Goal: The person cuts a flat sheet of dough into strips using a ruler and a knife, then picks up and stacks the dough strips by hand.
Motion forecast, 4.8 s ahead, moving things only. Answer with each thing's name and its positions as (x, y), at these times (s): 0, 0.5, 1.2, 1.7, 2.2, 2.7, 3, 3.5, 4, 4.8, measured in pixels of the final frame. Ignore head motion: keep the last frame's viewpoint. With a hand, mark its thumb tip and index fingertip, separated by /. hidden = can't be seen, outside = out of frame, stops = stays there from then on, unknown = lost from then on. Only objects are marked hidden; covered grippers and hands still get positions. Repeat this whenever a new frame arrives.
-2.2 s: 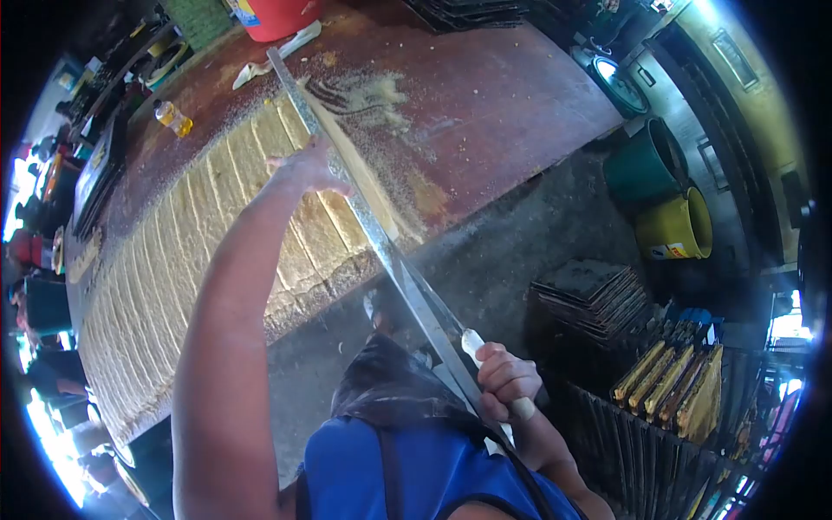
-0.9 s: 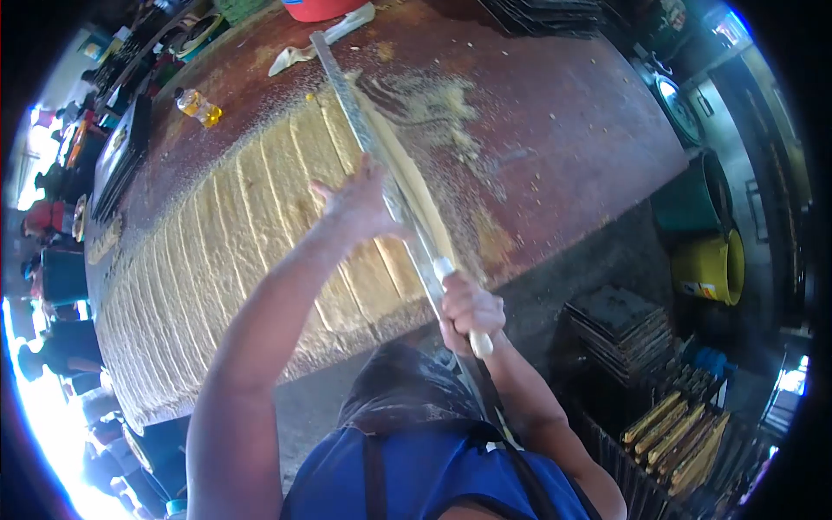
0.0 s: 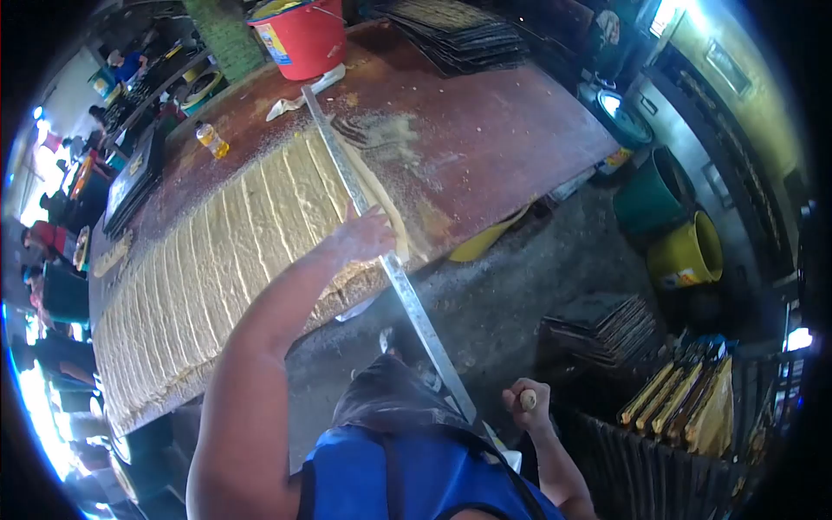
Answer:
long metal ruler: (386, 257) (388, 210) (397, 137) (237, 195) stops
white-handled knife: (517, 406) (469, 313) (435, 164) (413, 174) (392, 184) stops
left hand: (392, 245)/(395, 233) (309, 260)/(310, 242) (287, 197)/(285, 206) (222, 173)/(261, 137) (91, 287)/(93, 269) unknown
right hand: (503, 394)/(512, 399) (457, 332)/(460, 298) (434, 175)/(432, 149) (299, 146)/(299, 130) (223, 120)/(224, 106) unknown

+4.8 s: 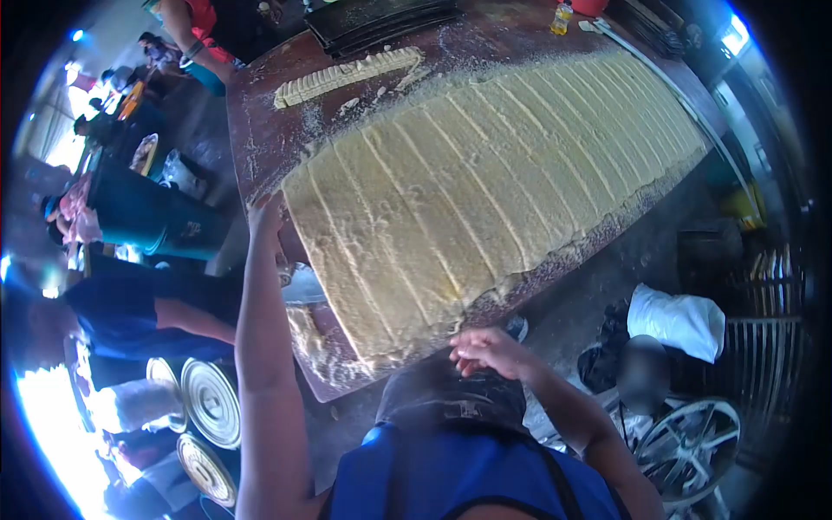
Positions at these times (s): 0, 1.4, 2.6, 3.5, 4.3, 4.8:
layered dough strip: (330, 266) (328, 260) (589, 38) (640, 93) (629, 98) (633, 99)
left hand: (277, 188)/(273, 191) (287, 194)/(300, 189) outside (615, 66)/(599, 69) (599, 79)/(581, 81) (633, 108)/(624, 80)
right hand: (460, 352)/(452, 345) (338, 331)/(368, 321) (639, 103)/(622, 95) (678, 107)/(670, 106) (667, 108)/(667, 97) (660, 116)/(641, 85)

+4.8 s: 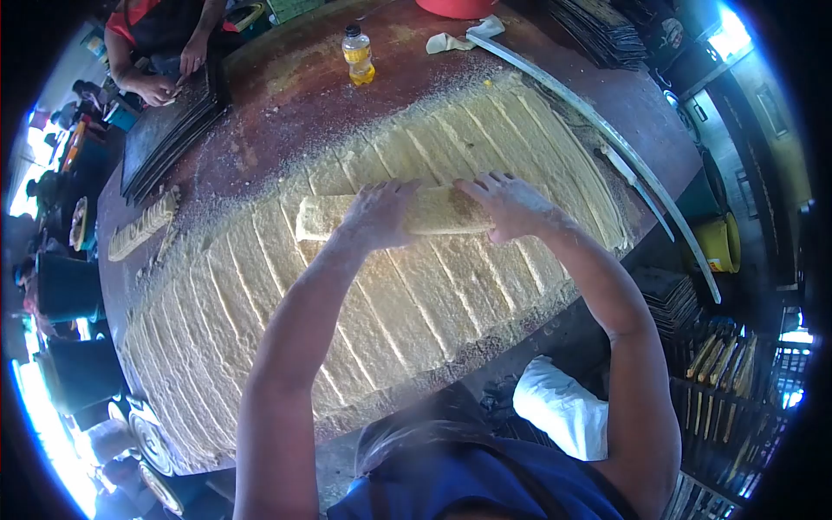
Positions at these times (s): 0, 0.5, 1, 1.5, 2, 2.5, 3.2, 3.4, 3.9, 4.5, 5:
layered dough strip: (435, 212) (429, 206) (418, 204) stops
layered dough strip: (153, 396) (153, 396) (153, 396) (153, 396) (153, 396) (165, 410) (161, 402) (162, 401) (165, 397) (138, 412) (182, 390)
left hand: (413, 245)/(415, 178) (416, 236)/(413, 176) (201, 359)/(189, 339) (140, 390)/(161, 375) (127, 355)/(134, 351) (132, 342)/(143, 345) (128, 344)/(140, 337) (128, 342)/(140, 336) (129, 345)/(140, 340) (104, 363)/(113, 358) (119, 348)/(137, 323)
right hand: (494, 238)/(459, 179) (491, 224)/(467, 173) (423, 300)/(422, 280) (177, 453)/(153, 437) (194, 445)/(195, 434) (193, 469)/(198, 460) (175, 454)/(190, 449) (172, 453)/(188, 446) (178, 441)/(193, 434) (142, 448)/(149, 432) (212, 428)/(224, 397)

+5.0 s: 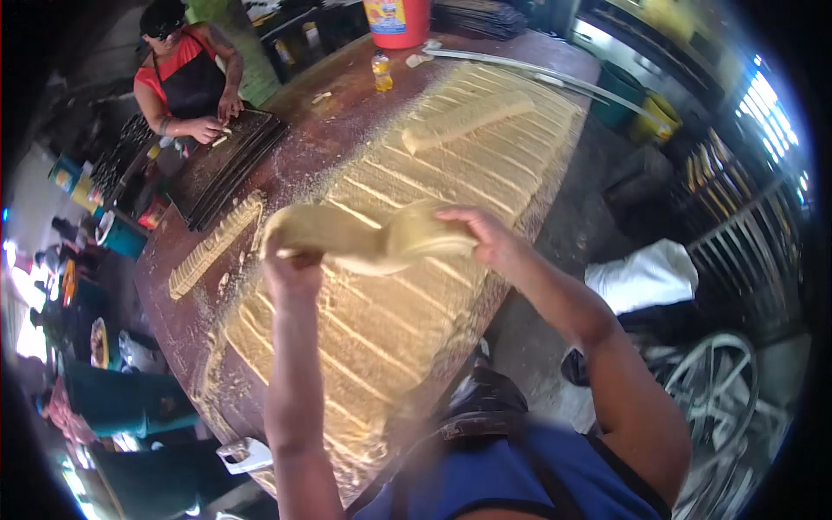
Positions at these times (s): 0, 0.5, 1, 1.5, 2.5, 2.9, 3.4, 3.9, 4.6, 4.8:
layered dough strip: (370, 240) (466, 144) (454, 152) stops
layered dough strip: (270, 377) (270, 377) (270, 377) (270, 377) (294, 394) (279, 398) (356, 260) (444, 186) (425, 194) (425, 194)
left hand: (275, 225)/(287, 221) (417, 146)/(402, 158) (289, 237)/(275, 239) (236, 357)/(239, 356) (235, 337)/(242, 335) (215, 359)/(225, 348) (253, 257)/(264, 253) (370, 200)/(361, 208) (240, 324)/(247, 321) (249, 319)/(256, 318)
right hand: (437, 213)/(427, 208) (520, 119)/(514, 120) (491, 122)/(489, 113) (395, 436)/(395, 435) (341, 442)/(348, 431) (311, 433)/(321, 420) (431, 221)/(418, 221) (508, 155)/(504, 153) (442, 383)/(439, 383) (396, 417)/(392, 418)

